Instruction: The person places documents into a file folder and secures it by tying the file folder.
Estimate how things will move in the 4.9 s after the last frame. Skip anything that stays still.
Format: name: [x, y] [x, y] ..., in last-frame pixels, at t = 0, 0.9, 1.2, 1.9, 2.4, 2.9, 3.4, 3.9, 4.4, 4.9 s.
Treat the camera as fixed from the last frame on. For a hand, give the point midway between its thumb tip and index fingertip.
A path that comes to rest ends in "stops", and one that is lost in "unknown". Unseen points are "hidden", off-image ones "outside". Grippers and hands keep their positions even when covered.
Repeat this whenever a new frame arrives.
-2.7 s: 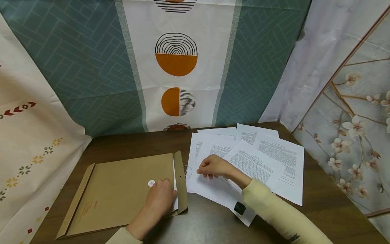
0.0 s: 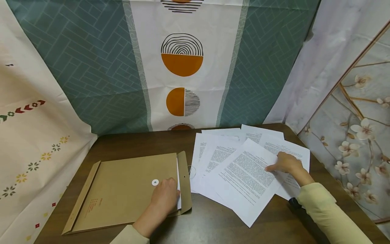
white printed sheet: [249, 176] [250, 176] [253, 174] [259, 166] [256, 157] [250, 147] [238, 142] [224, 146] [217, 156] [215, 164]
right hand: [272, 166] [276, 163] [280, 163] [286, 160] [283, 155] [280, 147] [269, 143] [255, 148] [246, 155] [243, 161]

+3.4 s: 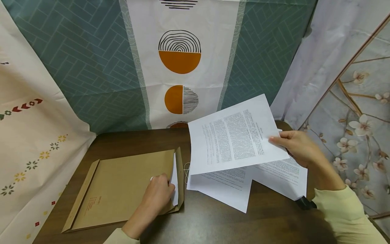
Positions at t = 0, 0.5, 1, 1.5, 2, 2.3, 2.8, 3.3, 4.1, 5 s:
white printed sheet: [235, 139] [221, 143] [215, 153] [212, 161] [207, 164] [204, 164] [199, 167] [193, 169] [186, 173] [184, 175]
left hand: [165, 188] [165, 189] [165, 187] [166, 187] [167, 186] [166, 186] [167, 183] [168, 181] stops
right hand: [267, 140] [253, 145] [244, 153] [241, 158] [231, 162] [229, 162] [225, 164] [215, 167] [205, 173] [192, 173]

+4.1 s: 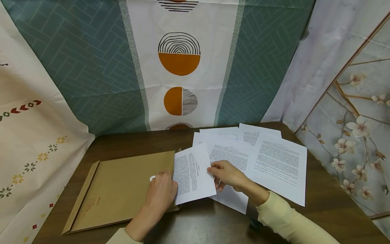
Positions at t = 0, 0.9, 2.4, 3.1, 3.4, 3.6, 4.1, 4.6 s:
white printed sheet: [186, 174] [184, 176] [180, 176] [179, 175] [178, 176] [177, 176] [177, 176] [178, 182]
right hand: [205, 174] [192, 174] [182, 181] [182, 187] [180, 187] [178, 187] [177, 185] [177, 179]

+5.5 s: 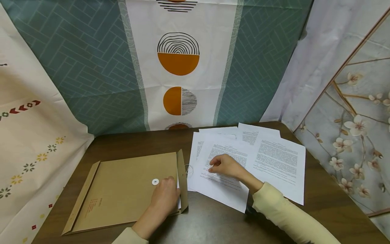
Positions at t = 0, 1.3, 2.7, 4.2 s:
right hand: [208, 169] [248, 144] [242, 150] [242, 148]

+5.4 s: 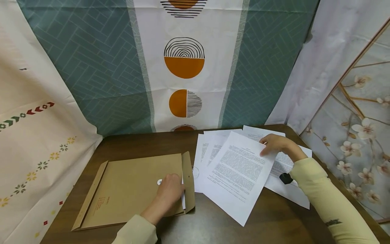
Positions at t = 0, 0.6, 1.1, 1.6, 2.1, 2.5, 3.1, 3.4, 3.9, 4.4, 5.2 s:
white printed sheet: [238, 172] [250, 162] [243, 142] [230, 135] [219, 143] [215, 157] [212, 167] [211, 166] [209, 167] [202, 170] [194, 173]
left hand: [178, 188] [175, 187] [172, 186] [171, 184] [171, 185] [171, 185] [171, 184] [171, 184] [172, 184] [173, 179] [173, 180]
right hand: [259, 152] [271, 143] [271, 131] [260, 130] [246, 137] [241, 145] [237, 158] [237, 159] [235, 158] [228, 163] [213, 170]

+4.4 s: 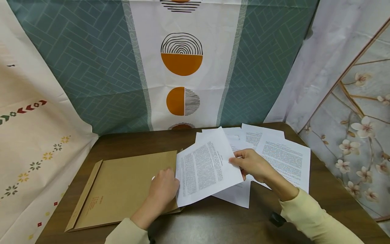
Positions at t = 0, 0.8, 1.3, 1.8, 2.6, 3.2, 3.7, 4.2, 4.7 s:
white printed sheet: [200, 169] [192, 172] [190, 173] [186, 175] [185, 176] [183, 177] stops
right hand: [226, 162] [211, 170] [210, 168] [202, 170] [195, 176] [190, 179] [185, 180] [186, 182] [184, 185]

